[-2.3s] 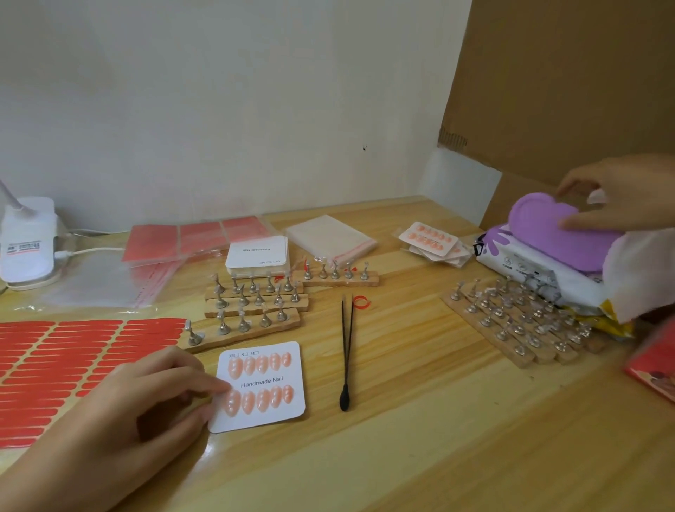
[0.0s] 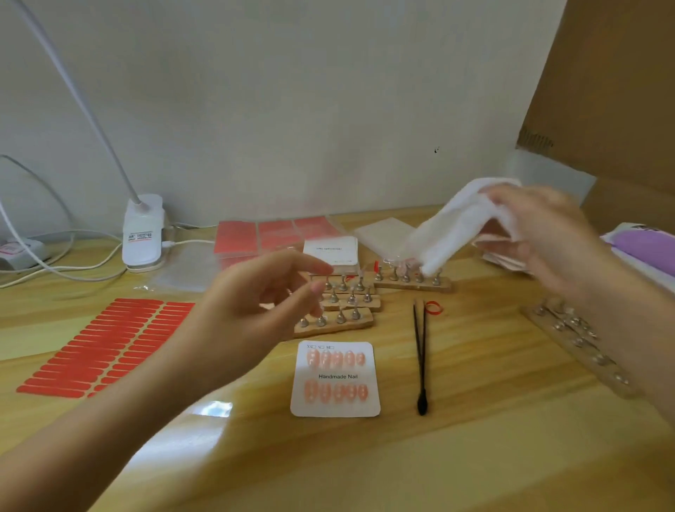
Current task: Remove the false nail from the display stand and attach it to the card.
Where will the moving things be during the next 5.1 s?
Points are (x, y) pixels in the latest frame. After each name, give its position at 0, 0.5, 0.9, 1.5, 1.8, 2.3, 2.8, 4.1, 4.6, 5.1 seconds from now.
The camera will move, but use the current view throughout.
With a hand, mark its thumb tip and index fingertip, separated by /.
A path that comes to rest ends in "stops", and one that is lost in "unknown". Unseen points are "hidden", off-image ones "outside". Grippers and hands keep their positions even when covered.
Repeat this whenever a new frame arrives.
white card with pink false nails: (335, 378) (335, 378) (335, 378) (340, 376) (345, 367) (331, 340) (326, 331) (308, 332) (310, 338) (308, 338)

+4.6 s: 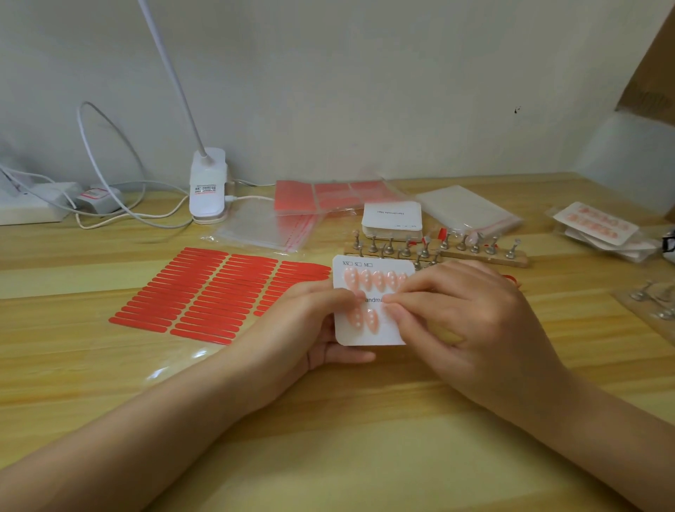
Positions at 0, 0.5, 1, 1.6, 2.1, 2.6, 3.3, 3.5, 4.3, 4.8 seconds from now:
white card with pink false nails: (376, 300) (374, 299) (373, 299) (372, 293) (370, 297) (368, 294) (369, 295) (368, 296) (364, 285) (363, 292)
left hand: (367, 299)/(392, 299) (363, 298)/(397, 299) (381, 314)/(400, 307) (386, 316)/(397, 293) (388, 319)/(401, 301) (385, 311)/(394, 294) (381, 316)/(396, 301) (382, 316)/(396, 302) (376, 306)/(386, 289) (393, 319)/(400, 293)
right hand: (393, 296)/(392, 302) (388, 308)/(391, 308) (385, 317)/(384, 310) (394, 300)/(419, 271) (386, 309)/(412, 279) (388, 305)/(388, 307) (395, 291)/(400, 304) (396, 295)/(397, 305) (402, 296)/(404, 310) (388, 311)/(407, 325)

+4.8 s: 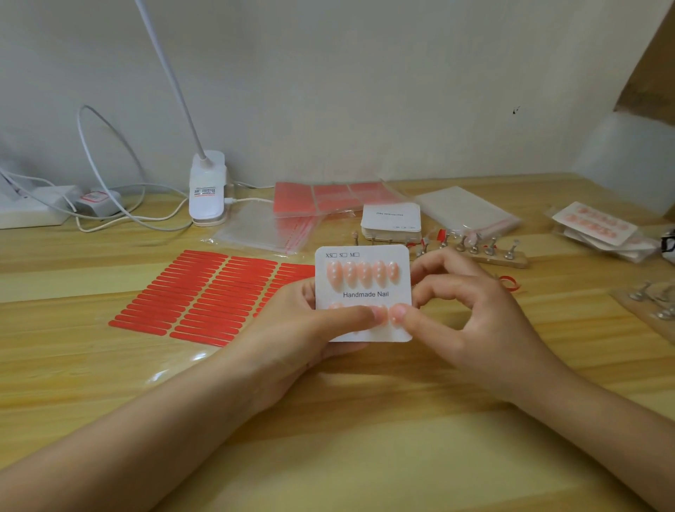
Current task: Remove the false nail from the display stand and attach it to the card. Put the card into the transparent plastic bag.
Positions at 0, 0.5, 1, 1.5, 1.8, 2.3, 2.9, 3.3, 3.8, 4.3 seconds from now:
white card with pink false nails: (363, 293) (379, 295) (413, 334) (402, 338) stops
transparent plastic bag: hidden hidden hidden hidden hidden (272, 225) (279, 229) (284, 214) (313, 188) (363, 255)
left hand: (392, 321)/(399, 295) (388, 276)/(405, 290) (334, 280)/(364, 282) (303, 252)/(321, 244) (286, 230)/(291, 222) (265, 233)/(266, 237) (276, 232)/(280, 227) (285, 192)/(289, 204) (302, 213)/(306, 214) (353, 253)/(358, 271)
right hand: (387, 312)/(406, 326) (409, 287)/(420, 309) (431, 317)/(447, 335) (432, 283)/(455, 307) (385, 223)/(359, 223) (327, 224)/(310, 231) (324, 215)/(317, 226) (292, 204)/(285, 189) (355, 193)/(334, 191) (400, 249)/(376, 235)

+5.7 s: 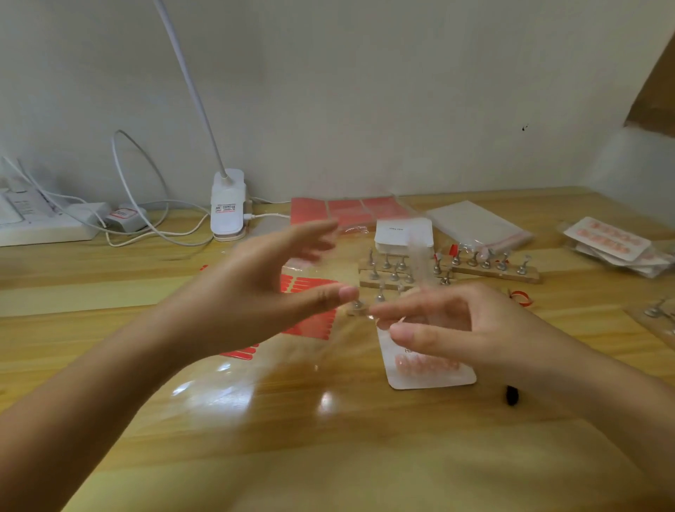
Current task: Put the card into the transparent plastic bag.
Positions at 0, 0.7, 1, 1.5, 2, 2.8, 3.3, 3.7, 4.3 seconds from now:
white card with pink false nails: (424, 357) (424, 357) (424, 357) (424, 357) (424, 357) (424, 357) (428, 360) (438, 337) (453, 337)
transparent plastic bag: (406, 290) (390, 329) (394, 333) (386, 342) (341, 321) (353, 317) (366, 336) (356, 336) (355, 332)
left hand: (363, 308)/(359, 217) (389, 377)/(390, 237) (391, 369)/(407, 254) (423, 415)/(435, 268) (374, 289)/(408, 265) (384, 307)/(388, 292) (409, 352)/(399, 310) (399, 345)/(395, 314) (404, 347)/(398, 282)
right hand: (387, 341)/(359, 316) (398, 404)/(348, 327) (390, 415)/(356, 361) (372, 383)/(352, 343) (374, 355)/(342, 344) (445, 391)/(403, 331) (424, 399)/(401, 343) (453, 335)/(448, 333) (459, 292)/(446, 326)

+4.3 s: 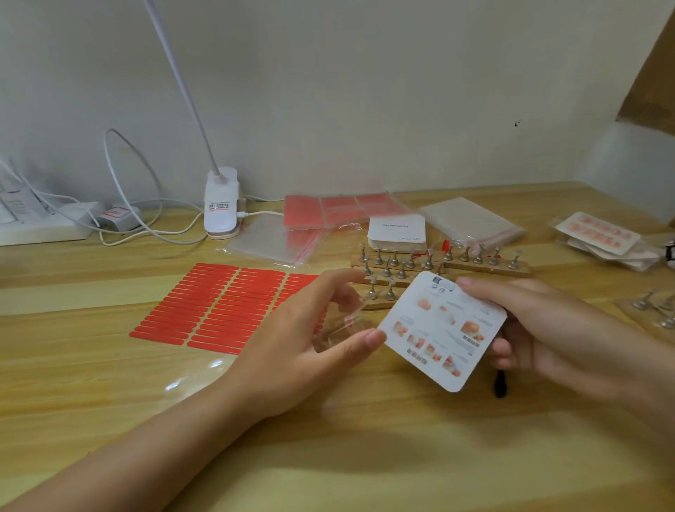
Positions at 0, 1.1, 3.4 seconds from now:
white card with pink false nails: (442, 330) (402, 333) (405, 341)
transparent plastic bag: (343, 325) (361, 336) (349, 328)
left hand: (389, 339)/(386, 276) (400, 368)/(408, 293) (370, 333)/(406, 291)
right hand: (448, 286)/(435, 320) (436, 310)/(401, 337) (430, 330)/(421, 292)

